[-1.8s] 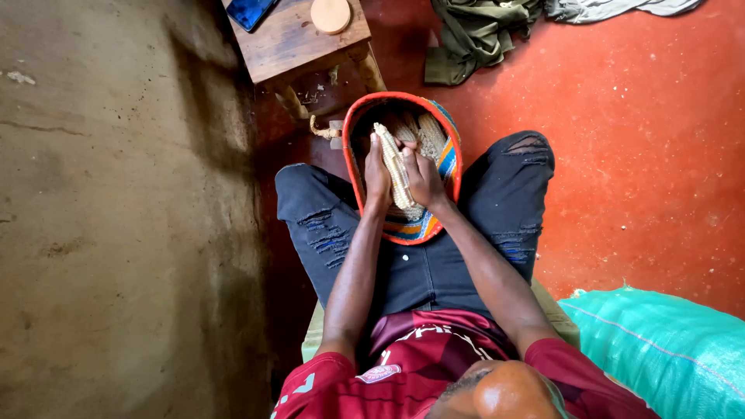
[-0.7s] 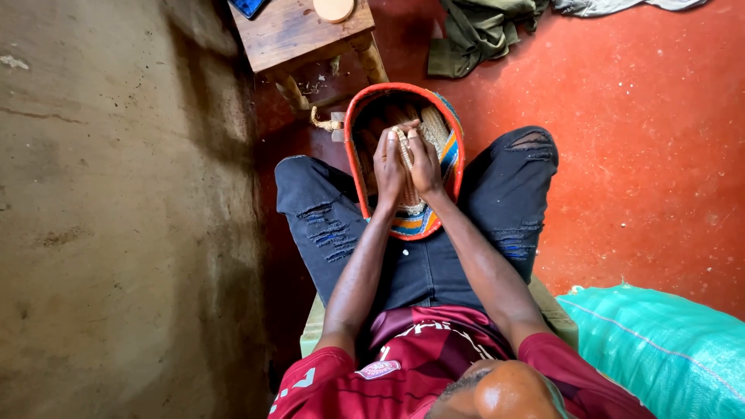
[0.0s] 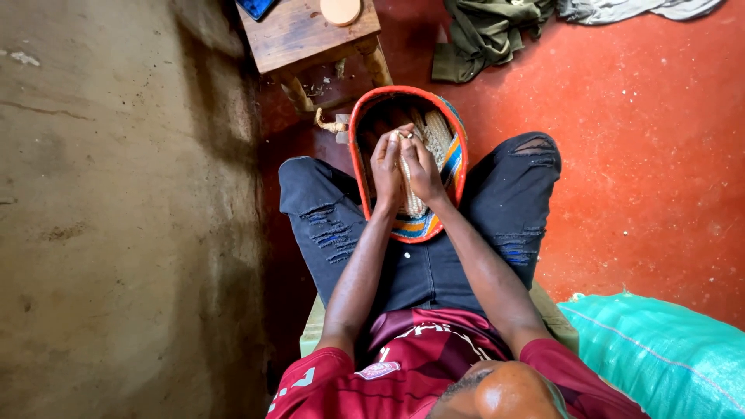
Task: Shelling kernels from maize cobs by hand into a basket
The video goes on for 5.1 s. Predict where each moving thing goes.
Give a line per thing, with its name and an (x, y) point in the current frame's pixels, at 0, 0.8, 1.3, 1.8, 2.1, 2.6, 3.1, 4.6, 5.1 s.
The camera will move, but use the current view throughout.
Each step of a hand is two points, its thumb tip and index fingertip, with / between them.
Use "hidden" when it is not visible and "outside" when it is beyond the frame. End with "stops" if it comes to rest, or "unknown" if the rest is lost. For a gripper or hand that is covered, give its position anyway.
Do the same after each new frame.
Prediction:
slender white maize cob: (404, 169) (404, 167) (395, 165) (396, 140) (396, 143) (386, 145) stops
left hand: (396, 136)/(410, 134) (387, 137)/(402, 137) (374, 129)/(390, 133) (389, 124)/(398, 115) (389, 131)/(401, 133) (373, 129)/(390, 126) (370, 128)/(387, 123) (357, 127)/(378, 123) (366, 129)/(382, 125)
right hand: (405, 147)/(394, 149) (406, 138)/(398, 160) (401, 142)/(391, 165) (392, 158)/(394, 145) (405, 151)/(401, 168) (402, 161)/(401, 154) (413, 155)/(402, 155) (407, 164)/(394, 159) (402, 167)/(394, 166)

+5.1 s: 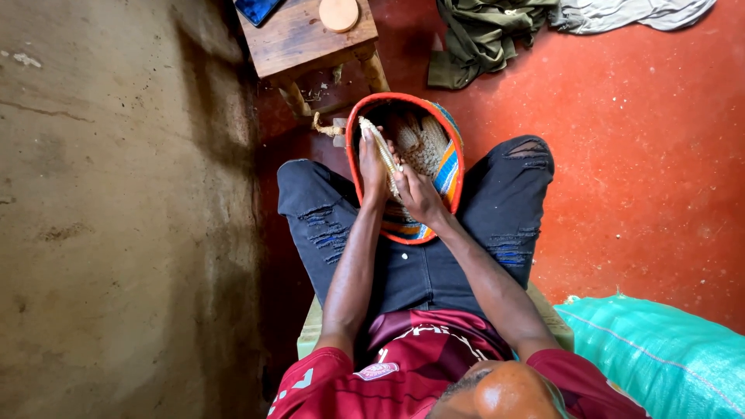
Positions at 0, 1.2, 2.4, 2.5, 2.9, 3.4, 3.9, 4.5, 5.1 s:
slender white maize cob: (382, 151) (396, 161) (401, 172) (401, 173) (401, 171) (402, 171) (403, 170) (399, 172) (396, 165)
left hand: (364, 132)/(380, 129) (386, 138)/(394, 140) (390, 141)/(405, 139) (388, 143)/(402, 143) (397, 138)/(411, 132) (398, 139)/(412, 135) (399, 141)/(412, 139) (388, 140)/(402, 136) (389, 142)/(399, 139)
right hand: (399, 170)/(391, 169) (396, 157)/(400, 141) (403, 148)/(395, 154) (408, 146)/(396, 151) (402, 135)/(389, 142) (403, 137)/(390, 146) (404, 138)/(393, 149) (403, 140)/(395, 154) (404, 143)/(397, 158)

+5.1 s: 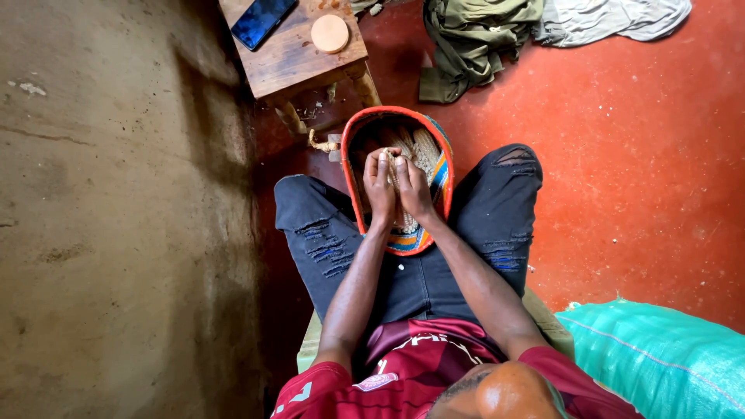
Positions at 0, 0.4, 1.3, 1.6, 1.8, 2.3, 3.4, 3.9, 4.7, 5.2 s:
slender white maize cob: (392, 177) (386, 170) (385, 168) (390, 170) (389, 170) (386, 166) (389, 165) (380, 154) (384, 158) (385, 163)
left hand: (385, 155)/(395, 152) (371, 151)/(382, 149) (371, 143)/(392, 160) (372, 144)/(391, 159) (373, 145)/(390, 160) (369, 136)/(387, 150) (364, 126)/(383, 136) (351, 118)/(371, 128) (358, 124)/(374, 131) (364, 129)/(376, 142)
right hand: (400, 156)/(393, 170) (383, 170)/(384, 179) (390, 167)/(378, 174) (401, 166)/(390, 184) (396, 167)/(392, 183) (389, 171)/(386, 164) (405, 165)/(405, 183) (398, 172)/(395, 172) (407, 170)/(408, 184) (391, 173)/(387, 174)

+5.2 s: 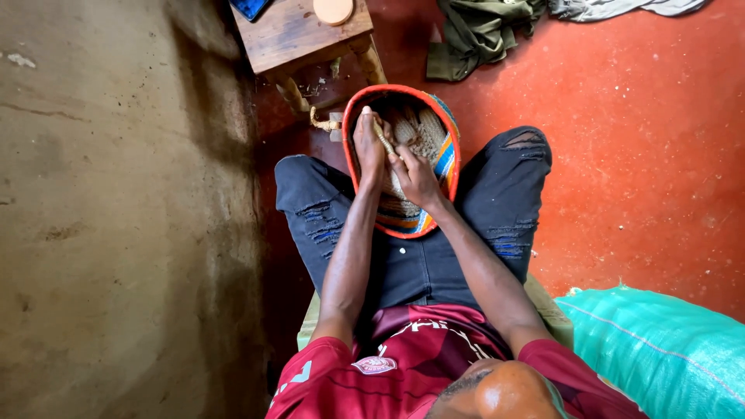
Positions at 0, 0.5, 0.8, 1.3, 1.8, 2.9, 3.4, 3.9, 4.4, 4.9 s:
slender white maize cob: (385, 143) (391, 142) (390, 144) (393, 139) (395, 142) (398, 138) (384, 140) (378, 145) (571, 67) hidden
left hand: (364, 107)/(377, 121) (384, 114)/(392, 124) (367, 119)/(391, 138) (384, 119)/(411, 129) (389, 123)/(414, 124) (367, 108)/(385, 104) (353, 112)/(359, 107) (356, 115)/(357, 109) (417, 176)/(409, 141) (438, 154)/(439, 146)
right hand: (391, 154)/(388, 154) (390, 146)/(390, 145) (395, 146)/(391, 158) (394, 135)/(389, 147) (397, 134)/(392, 145) (416, 153)/(416, 143) (403, 168)/(409, 147) (395, 177)/(399, 148) (598, 77)/(597, 76) outside

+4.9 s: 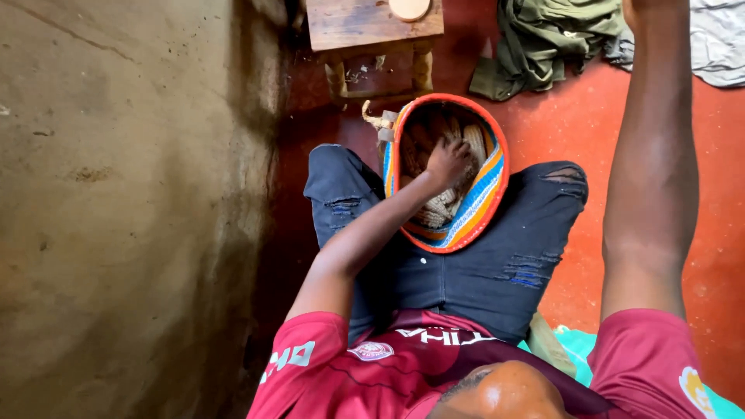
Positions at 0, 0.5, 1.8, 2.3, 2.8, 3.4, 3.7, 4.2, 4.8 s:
striped woven basket with orange rim: (447, 173) (451, 174) (454, 150) (453, 150) (446, 152) (444, 145) (445, 143) (447, 158) (460, 164)
left hand: (468, 164)/(470, 157) (442, 141)/(446, 112) (392, 193)/(389, 188) (400, 195)/(398, 196) (391, 192)/(398, 193) (390, 185)/(394, 189) (388, 188)/(391, 190) (399, 198)/(400, 199) (438, 188)/(438, 150)
right hand: outside (465, 206)/(464, 190) (489, 215)/(493, 212) (417, 156)/(417, 148) (415, 166)/(418, 168) (410, 147)/(413, 150) (414, 154)/(419, 149) (405, 177)/(407, 177) (430, 175)/(428, 155)

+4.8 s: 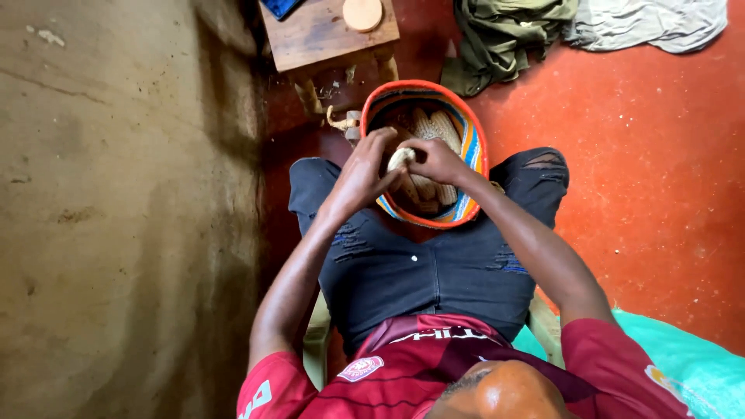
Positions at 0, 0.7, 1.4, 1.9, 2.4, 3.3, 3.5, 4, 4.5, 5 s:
thick white maize cob: (400, 161) (417, 147) (418, 162) (410, 161) (413, 161) (427, 163) (425, 169) (418, 164) (421, 172) (405, 172)
left hand: (406, 174)/(398, 138) (411, 133)/(415, 115) (407, 143)/(427, 135) (423, 160)/(414, 135) (429, 166)/(417, 136) (438, 176)/(429, 141) (435, 182)/(426, 148) (431, 171)/(428, 145) (435, 180)/(433, 154) (411, 154)/(420, 150)
right hand: (401, 165)/(396, 146) (406, 166)/(419, 141) (411, 161)/(411, 145) (421, 149)/(420, 139) (432, 144)/(432, 134) (444, 140)/(444, 141) (473, 119)/(469, 122) (471, 130)/(475, 117) (433, 154)/(431, 152) (495, 106)/(510, 79)

